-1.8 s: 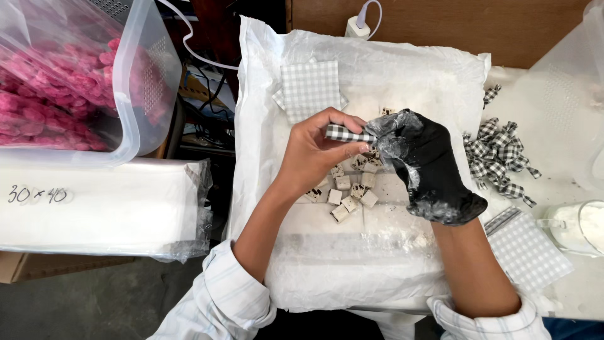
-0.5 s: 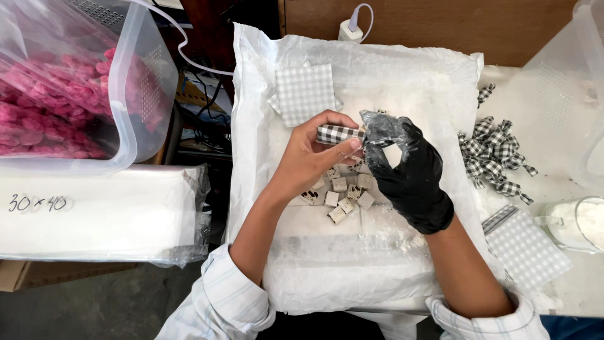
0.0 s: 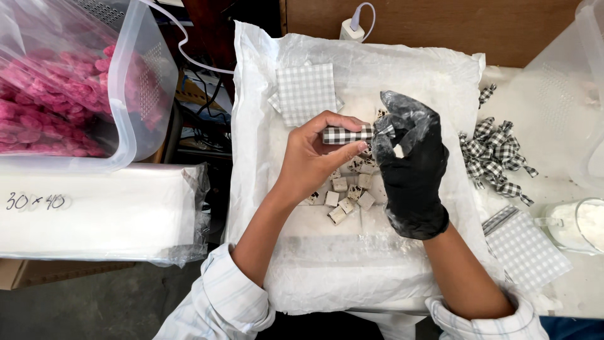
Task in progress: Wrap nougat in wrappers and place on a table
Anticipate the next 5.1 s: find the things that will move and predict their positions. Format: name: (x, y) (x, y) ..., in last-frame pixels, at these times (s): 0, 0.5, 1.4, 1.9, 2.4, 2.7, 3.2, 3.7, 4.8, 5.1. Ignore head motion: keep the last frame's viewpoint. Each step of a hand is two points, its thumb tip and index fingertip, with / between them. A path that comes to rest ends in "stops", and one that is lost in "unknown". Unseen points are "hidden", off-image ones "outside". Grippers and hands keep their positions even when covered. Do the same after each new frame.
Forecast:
nougat in black-and-white checkered wrapper: (347, 135) (349, 130) (358, 138) (354, 116) (363, 116) (367, 133) (357, 138) (354, 134) (363, 140) (354, 133)
left hand: (365, 147)/(359, 127) (355, 138)/(354, 116) (364, 151)/(364, 118) (364, 142)/(373, 126) (358, 138)/(369, 124) (361, 143)/(364, 126) (363, 146)/(362, 132) (361, 143)/(359, 126) (366, 151)/(371, 139) (364, 144)/(362, 125)
right hand: (380, 131)/(395, 108) (382, 123)/(401, 113) (372, 147)/(383, 110) (358, 145)/(375, 93) (376, 122)/(398, 91) (364, 131)/(382, 95) (362, 139)/(375, 125) (369, 133)/(373, 121) (363, 148)/(371, 134) (369, 143)/(373, 132)

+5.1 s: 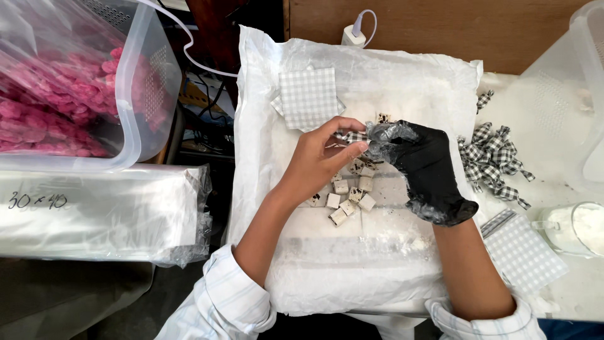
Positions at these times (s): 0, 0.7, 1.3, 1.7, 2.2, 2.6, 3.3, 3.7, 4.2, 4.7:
nougat in black-and-white checkered wrapper: (357, 138) (360, 145) (359, 141) (351, 139) (353, 141) (358, 147) (354, 144) (354, 145) (359, 150) (361, 142)
left hand: (366, 148)/(364, 130) (369, 157)/(369, 140) (369, 155)/(364, 135) (363, 147)/(358, 135) (365, 152)/(361, 135) (370, 162)/(367, 141) (368, 160)/(363, 138) (368, 158)/(363, 140) (358, 142)/(360, 142) (360, 138)/(358, 128)
right hand: (371, 147)/(375, 137) (367, 155)/(373, 145) (359, 160)/(372, 136) (360, 149)/(375, 127) (359, 152)/(371, 140) (365, 153)/(368, 141) (368, 148)/(377, 134) (385, 141)/(395, 127) (369, 152)/(385, 136) (383, 142)/(394, 138)

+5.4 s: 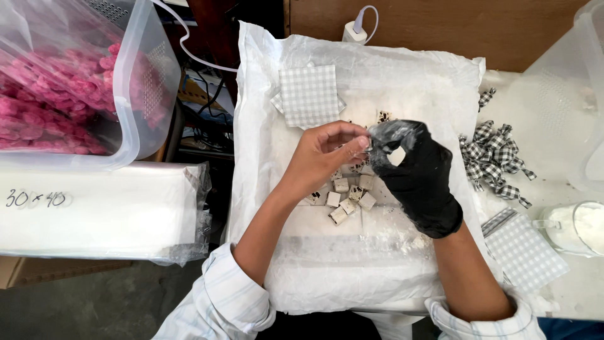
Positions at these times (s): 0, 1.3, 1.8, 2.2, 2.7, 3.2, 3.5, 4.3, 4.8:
left hand: (369, 143)/(370, 135) (370, 150)/(368, 123) (363, 141)/(363, 131) (361, 144)/(364, 141) (367, 151)/(362, 129) (369, 150)/(363, 136) (368, 147)/(363, 138) (367, 143)/(364, 142) (375, 157)/(377, 129)
right hand: (376, 139)/(394, 129) (385, 134)/(405, 122) (381, 136)/(393, 128) (391, 136)/(401, 128) (384, 138)/(404, 125) (395, 139)/(403, 136) (392, 136)/(404, 128) (381, 146)/(388, 134) (381, 149)/(387, 132)

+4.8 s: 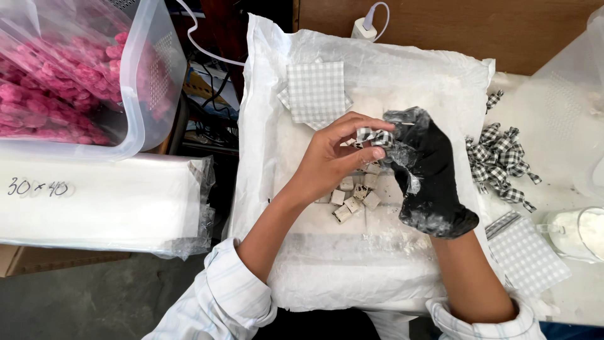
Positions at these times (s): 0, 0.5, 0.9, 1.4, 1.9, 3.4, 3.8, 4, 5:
nougat in black-and-white checkered wrapper: (377, 138) (365, 141) (371, 138) (371, 133) (374, 140) (374, 142) (383, 136) stops
left hand: (386, 154)/(389, 126) (369, 150)/(364, 139) (382, 144)/(378, 131) (380, 144)/(379, 124) (379, 149)/(383, 128) (380, 151)/(385, 133) (375, 142)/(377, 126) (376, 144)/(378, 131) (366, 131)/(371, 126)
right hand: (387, 147)/(394, 130) (363, 149)/(377, 125) (396, 131)/(403, 124) (393, 140)/(404, 129) (383, 134)/(394, 126) (384, 140)/(394, 126) (397, 136)/(409, 135) (396, 141)/(402, 129) (400, 137)/(410, 129)

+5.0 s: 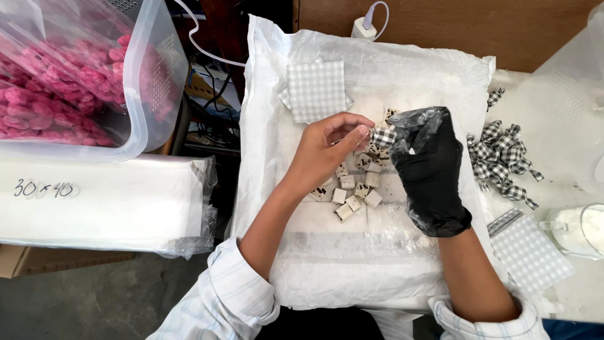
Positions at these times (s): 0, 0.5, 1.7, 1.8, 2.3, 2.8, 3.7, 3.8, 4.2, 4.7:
left hand: (366, 131)/(371, 126) (367, 136)/(372, 128) (358, 140)/(343, 126) (360, 139)/(342, 129) (357, 145)/(348, 129) (356, 145)/(341, 127) (359, 146)/(347, 131) (358, 144)/(346, 128) (357, 149)/(341, 135) (357, 147)/(343, 127)
right hand: (401, 136)/(410, 129) (385, 143)/(402, 128) (369, 138)/(391, 119) (367, 142)/(391, 117) (376, 144)/(395, 125) (373, 146)/(391, 107) (368, 143)/(387, 113) (382, 135)/(391, 108) (374, 143)/(388, 104) (367, 143)/(383, 121)

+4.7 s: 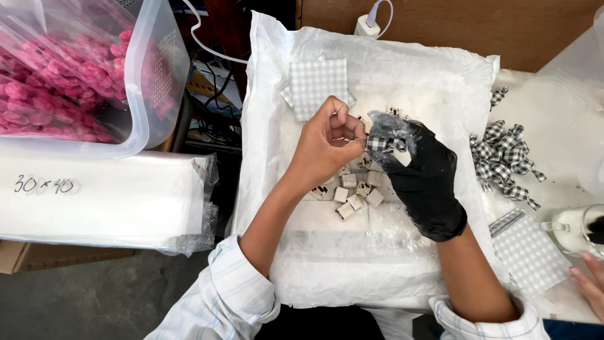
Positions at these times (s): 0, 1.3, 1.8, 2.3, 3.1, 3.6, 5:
right hand: (370, 141)/(386, 119) (373, 149)/(374, 110) (363, 147)/(376, 114) (362, 143)/(375, 115) (372, 154)/(381, 121) (365, 145)/(378, 116) (360, 140)/(380, 116)

